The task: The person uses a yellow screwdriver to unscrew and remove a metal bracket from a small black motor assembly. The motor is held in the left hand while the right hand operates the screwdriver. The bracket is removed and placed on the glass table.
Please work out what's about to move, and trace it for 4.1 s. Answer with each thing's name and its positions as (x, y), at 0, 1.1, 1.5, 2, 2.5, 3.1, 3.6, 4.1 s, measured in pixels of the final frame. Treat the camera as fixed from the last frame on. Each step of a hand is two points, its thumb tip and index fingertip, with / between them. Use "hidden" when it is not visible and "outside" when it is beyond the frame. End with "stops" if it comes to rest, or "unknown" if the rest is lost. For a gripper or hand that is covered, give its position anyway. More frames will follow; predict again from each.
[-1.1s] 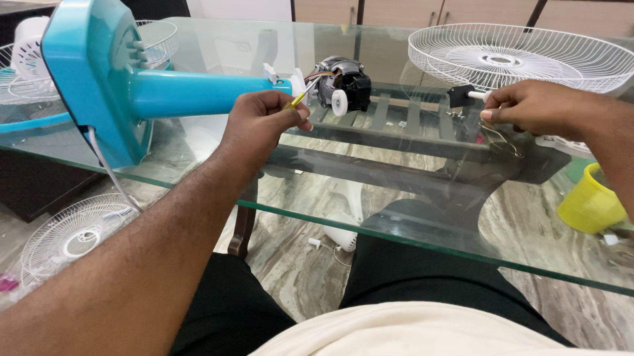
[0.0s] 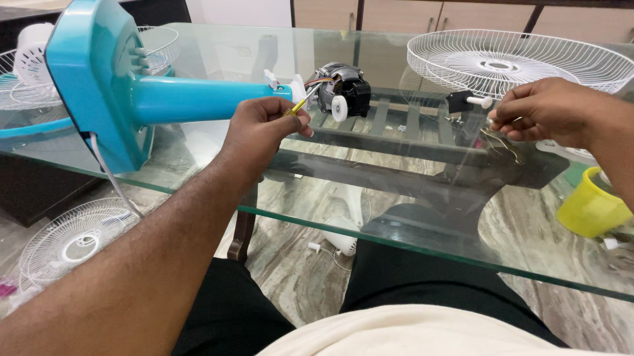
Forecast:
right hand: (496, 113)/(495, 119) (492, 119)/(488, 114) (471, 125)/(468, 119) (470, 126)/(473, 121) (476, 135)/(477, 129) (483, 126)/(486, 123) (481, 136)/(483, 130) (492, 122)/(495, 116)

